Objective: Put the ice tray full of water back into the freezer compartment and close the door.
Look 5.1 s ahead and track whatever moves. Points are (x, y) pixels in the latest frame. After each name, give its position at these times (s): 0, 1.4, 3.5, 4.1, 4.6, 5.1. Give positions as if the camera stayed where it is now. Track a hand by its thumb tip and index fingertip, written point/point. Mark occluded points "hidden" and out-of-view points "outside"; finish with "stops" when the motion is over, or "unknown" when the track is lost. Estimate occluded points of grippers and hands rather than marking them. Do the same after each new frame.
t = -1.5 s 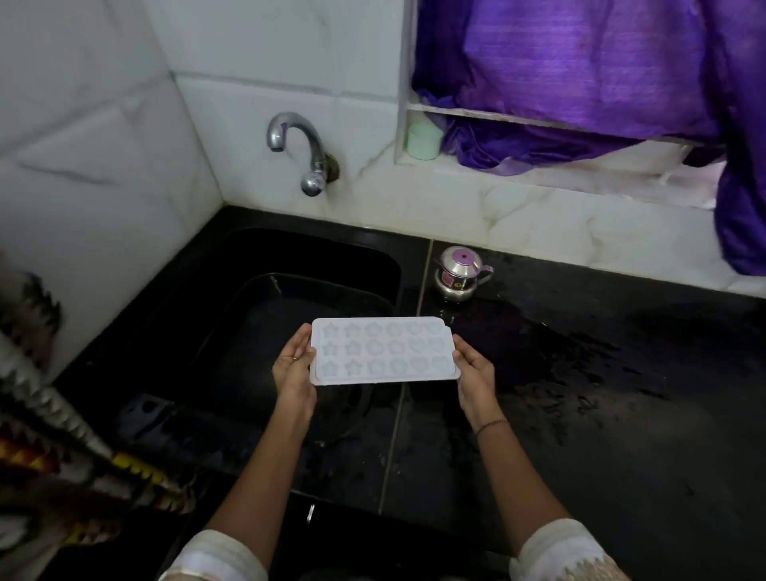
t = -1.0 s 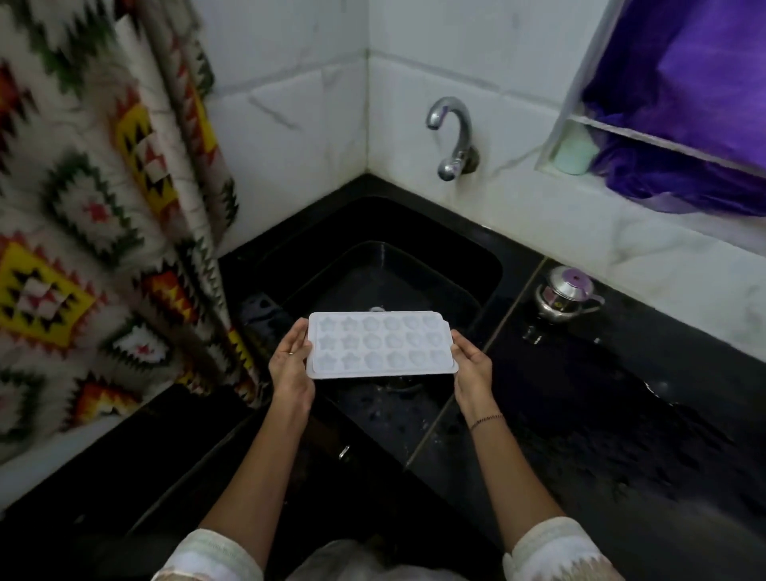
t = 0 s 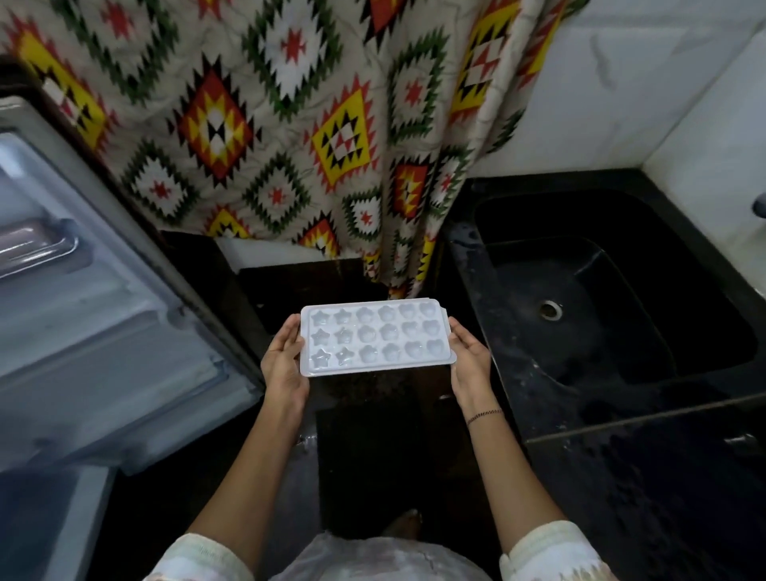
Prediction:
white plastic ice tray: (376, 337) outside hidden outside outside outside
left hand: (307, 338)/(302, 321) outside unknown
right hand: (444, 332)/(445, 322) (63, 414)/(50, 405) unknown

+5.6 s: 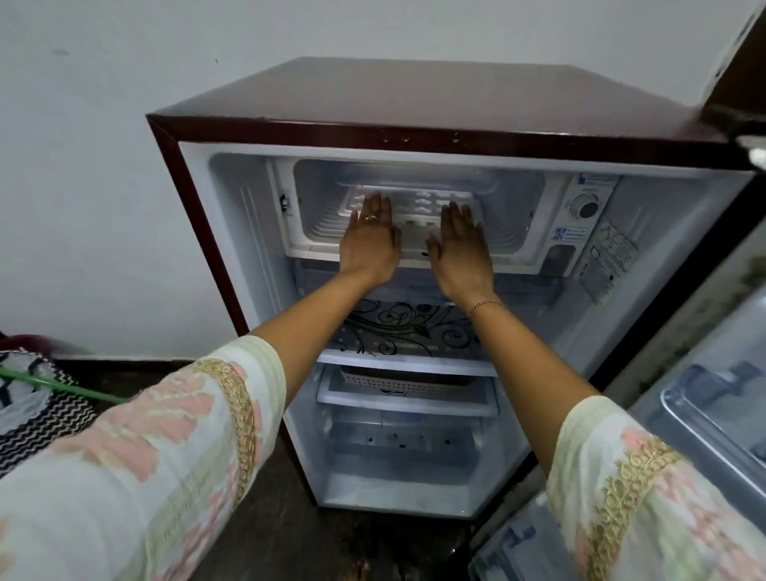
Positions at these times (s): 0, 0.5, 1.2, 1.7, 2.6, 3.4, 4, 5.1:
left hand: (392, 221)/(378, 191) (432, 270)/(409, 222) (638, 330)/(581, 212) unknown
right hand: (430, 231)/(450, 203) (449, 281)/(480, 238) (698, 348)/(729, 233) unknown

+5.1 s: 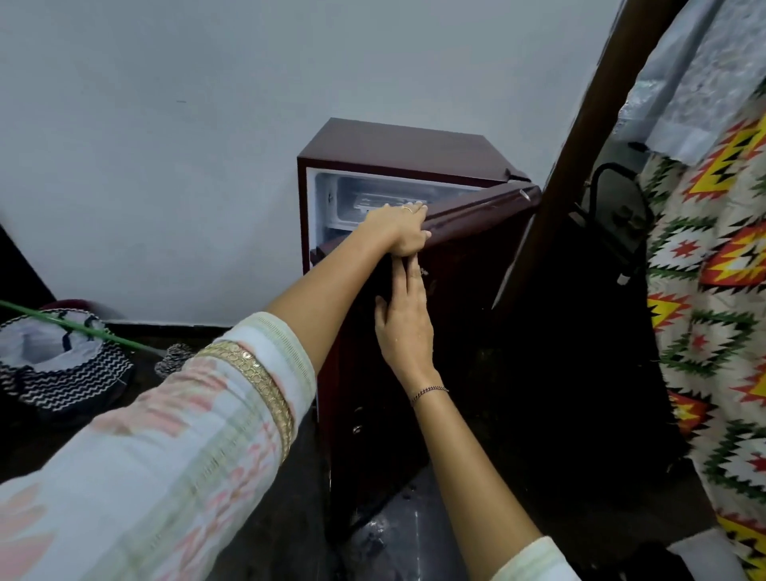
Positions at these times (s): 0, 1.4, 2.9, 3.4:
maroon refrigerator door: (413, 335) (403, 261) (395, 263) (389, 264)
left hand: (428, 229)/(423, 200) (318, 229)/(321, 213) (313, 220)/(317, 248) (315, 246)/(304, 239)
right hand: (379, 296)/(399, 251) (312, 258)/(306, 245) (300, 270)/(300, 270) (306, 274)/(305, 277)

